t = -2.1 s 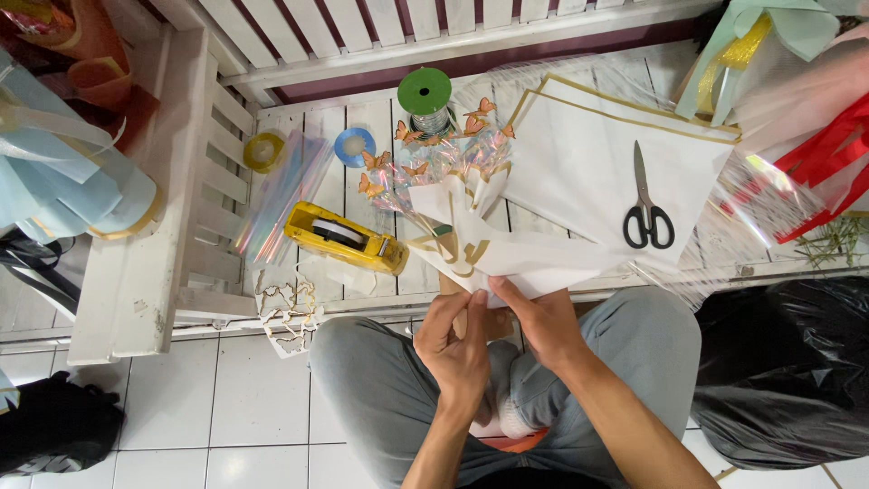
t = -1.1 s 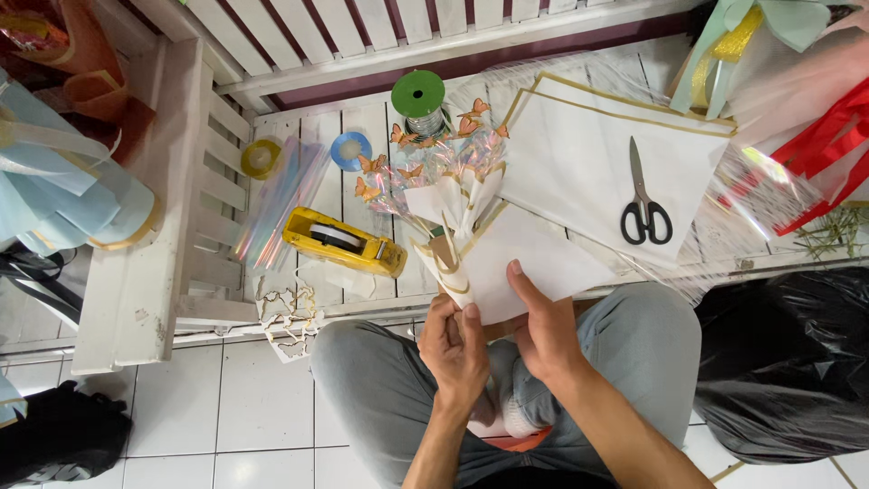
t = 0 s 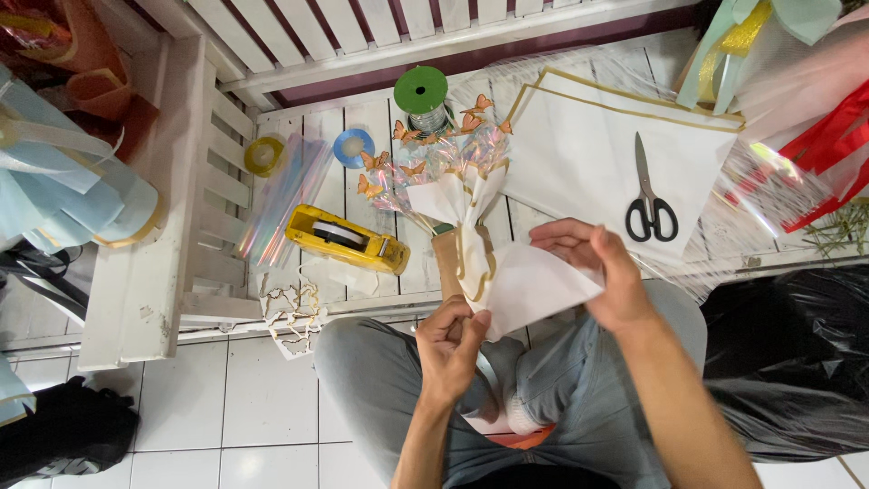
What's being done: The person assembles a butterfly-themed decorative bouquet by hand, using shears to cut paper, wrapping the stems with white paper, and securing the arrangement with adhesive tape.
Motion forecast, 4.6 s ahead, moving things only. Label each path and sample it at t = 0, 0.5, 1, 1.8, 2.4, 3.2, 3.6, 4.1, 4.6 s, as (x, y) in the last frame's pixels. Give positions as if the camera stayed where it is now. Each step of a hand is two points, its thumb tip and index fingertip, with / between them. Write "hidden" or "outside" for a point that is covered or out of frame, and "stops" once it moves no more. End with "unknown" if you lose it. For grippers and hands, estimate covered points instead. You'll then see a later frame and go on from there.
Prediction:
white gold-edged pleated paper: (509, 278) (502, 274) (491, 259) (474, 263) (469, 267) (473, 265) (460, 286) (415, 268) (417, 216)
left hand: (484, 311)/(481, 326) (487, 310)/(483, 326) (480, 298)/(484, 308) (477, 304)/(483, 310) (477, 308)/(487, 314) (481, 319)/(486, 306) (485, 298)/(466, 282) (348, 296)/(368, 290) (429, 246)/(434, 246)
right hand: (588, 236)/(537, 229) (535, 223)/(546, 227) (497, 287)/(504, 308) (483, 294)/(485, 304) (481, 309)/(478, 315) (490, 304)/(492, 313) (479, 325)/(473, 329) (450, 290)/(453, 300) (435, 242)/(437, 251)

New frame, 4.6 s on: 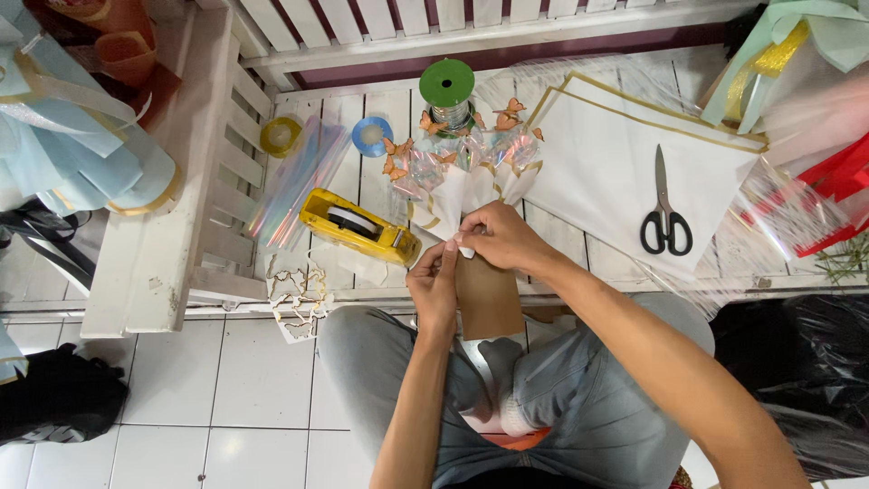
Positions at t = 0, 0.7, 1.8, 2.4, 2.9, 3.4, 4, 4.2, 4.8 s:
white gold-edged pleated paper: (443, 211) (462, 204) (470, 232) (471, 230) (473, 224) (484, 230) (468, 228) (468, 226) (469, 212)
butterfly bouquet with cardboard base: (477, 198) (490, 197) (506, 205) (511, 205) (507, 201) (503, 205) (507, 207) (508, 207) (508, 196)
left hand: (453, 242)/(457, 242) (467, 236)/(469, 242) (470, 257)/(471, 259) (472, 257)/(465, 254) (476, 251)/(460, 237) (523, 238)/(517, 243) (481, 246)/(453, 228) (439, 217)/(434, 236) (421, 204)/(429, 211)
right hand: (459, 238)/(460, 248) (480, 232)/(482, 237) (471, 255)/(493, 212) (463, 260)/(482, 220) (462, 255)/(479, 218) (479, 257)/(480, 223) (458, 250)/(481, 220) (460, 253)/(487, 213) (461, 241)/(486, 206)

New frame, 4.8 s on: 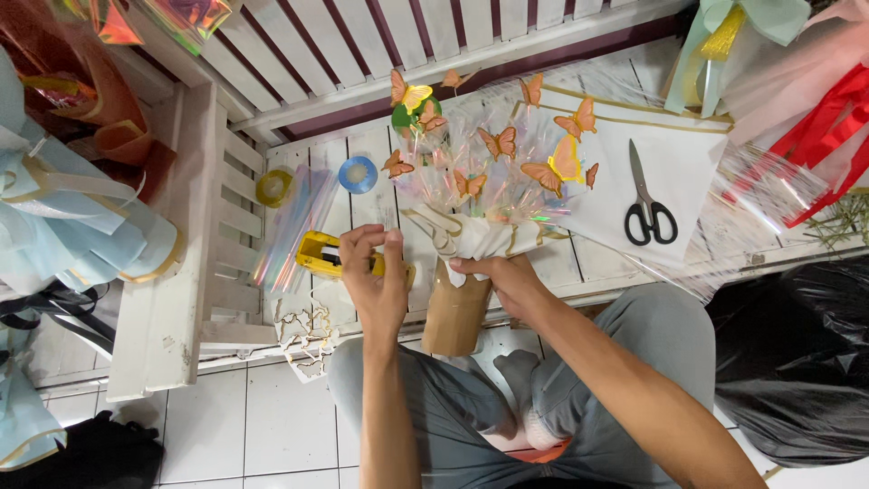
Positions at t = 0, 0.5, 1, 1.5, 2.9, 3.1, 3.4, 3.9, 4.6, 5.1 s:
white gold-edged pleated paper: (445, 235) (428, 222) (418, 229) (419, 238) (421, 237) (437, 246) (434, 249) (430, 246) (433, 246) (433, 256)
butterfly bouquet with cardboard base: (481, 215) (453, 213) (444, 221) (445, 232) (446, 232) (462, 237) (459, 242) (454, 242) (456, 243) (460, 254)
yellow tape dispenser: (353, 259) (351, 261) (348, 262) (354, 263) (349, 264) (354, 263) (354, 264) (357, 267) (363, 278) (362, 281)
left hand: (390, 237)/(399, 241) (378, 263)/(375, 260) (373, 263)/(379, 265) (415, 274)/(419, 272) (393, 279)/(387, 265) (397, 278)/(401, 273) (397, 282)/(404, 278) (398, 282)/(403, 286) (409, 292)/(412, 294) (410, 300)/(414, 302)
right hand: (439, 264)/(462, 227) (422, 253)/(445, 237) (412, 265)/(437, 252) (410, 271)/(431, 257) (412, 272)/(435, 258) (431, 280)/(451, 261) (430, 282)/(447, 265) (427, 282)/(445, 266) (431, 282)/(455, 271) (432, 298)/(454, 282)

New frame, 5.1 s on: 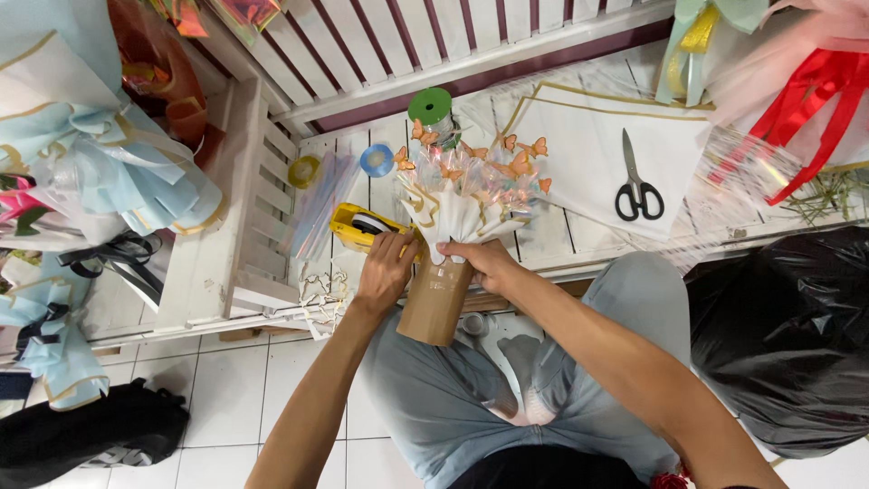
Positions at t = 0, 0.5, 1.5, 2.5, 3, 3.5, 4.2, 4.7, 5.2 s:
white gold-edged pleated paper: (437, 215) (434, 219) (448, 195) (447, 209) (439, 203) (444, 214) (449, 209) (447, 207) (448, 200)
butterfly bouquet with cardboard base: (460, 213) (458, 212) (469, 186) (470, 212) (461, 201) (473, 199) stops
green spool of silver ribbon: (432, 114) (432, 114) (432, 114) (432, 114) (392, 119) (340, 126) stops
left hand: (414, 241)/(417, 245) (412, 252)/(419, 245) (460, 220)/(450, 221) (461, 231)/(455, 244) (455, 223)/(453, 241) (461, 223)/(453, 237) (388, 256)/(372, 238) (459, 255)/(456, 241) (462, 241)/(462, 229)
right hand: (434, 247)/(456, 242) (438, 249)/(456, 230) (451, 219)/(471, 199) (449, 115)/(459, 94) (390, 108)/(398, 107) (352, 155)/(347, 151) (390, 257)/(401, 237) (465, 241)/(472, 237) (470, 245)/(472, 229)

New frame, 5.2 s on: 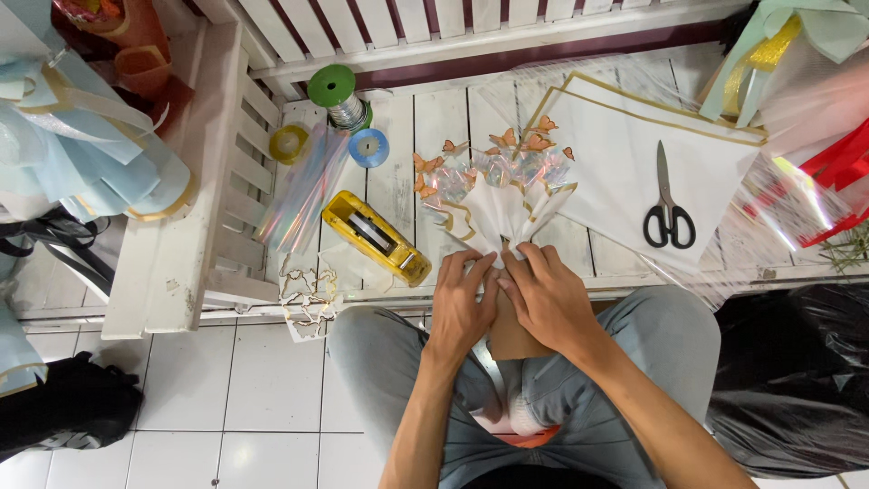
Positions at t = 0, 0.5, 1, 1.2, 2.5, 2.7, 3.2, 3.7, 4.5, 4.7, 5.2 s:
white gold-edged pleated paper: (479, 217) (480, 221) (480, 221) (480, 221) (480, 221) (480, 221) (487, 214) (469, 234) (481, 247) (485, 237) (486, 245)
left hand: (492, 270)/(494, 256) (471, 303)/(465, 301) (401, 279)/(381, 262) (400, 273)/(379, 253) (456, 266)/(459, 265) (466, 257)/(469, 255) (477, 260)/(488, 260) (492, 266)/(478, 269) (499, 269)/(483, 257) (491, 274)/(473, 260) (467, 235)/(463, 242)
right hand: (502, 277)/(504, 256) (422, 261)/(421, 243) (395, 258)/(402, 259) (399, 263)/(405, 265) (539, 245)/(543, 259) (547, 245)/(552, 257) (540, 249)/(543, 257) (534, 257)/(539, 255) (506, 277)/(507, 239) (518, 266)/(513, 234) (505, 278)/(508, 238)

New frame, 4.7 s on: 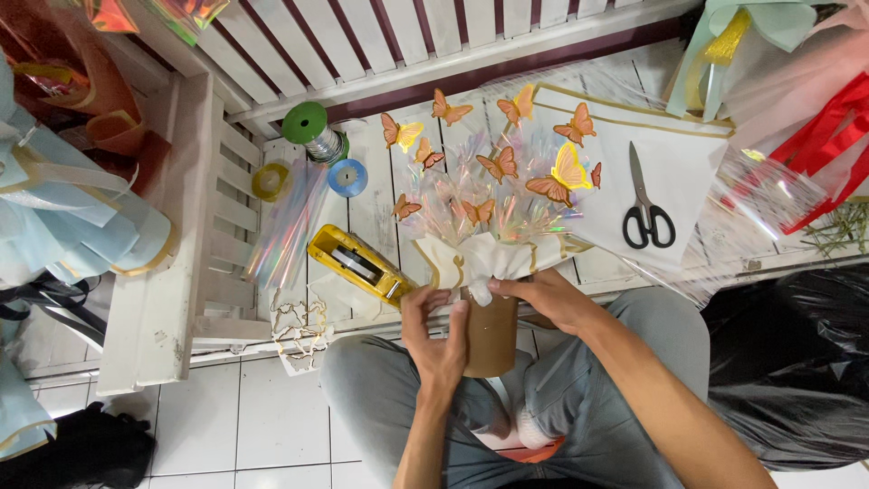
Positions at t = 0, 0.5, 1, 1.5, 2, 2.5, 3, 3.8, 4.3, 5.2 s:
white gold-edged pleated paper: (455, 261) (452, 270) (457, 262) (463, 253) (453, 245) (437, 231) (441, 229) (413, 210) (413, 210) hidden
butterfly bouquet with cardboard base: (489, 235) (482, 242) (489, 239) (495, 235) (486, 229) (466, 226) (468, 228) (444, 203) stops
black-handled scissors: (644, 204) (644, 204) (644, 204) (644, 204) (644, 204) (644, 204) (644, 204) (641, 190) (642, 205) (695, 195)
stack of white gold-edged paper sheets: (621, 171) (621, 171) (621, 171) (621, 171) (621, 171) (621, 171) (621, 171) (621, 171) (601, 166) (531, 138)
left hand: (460, 298)/(442, 286) (428, 264)/(426, 272) (435, 259)/(426, 255) (479, 268)/(483, 269) (433, 285)/(413, 271) (447, 254)/(445, 270) (439, 251)/(443, 266) (448, 281)/(425, 262) (581, 223)/(554, 222) (493, 168)/(466, 149)
right hand: (491, 285)/(486, 252) (479, 299)/(481, 258) (484, 291)/(494, 251) (485, 283)/(493, 248) (479, 270)/(499, 237) (456, 256)/(472, 249) (458, 258)/(476, 254) (601, 225)/(610, 224) (638, 233)/(661, 240) (668, 211)/(657, 207)

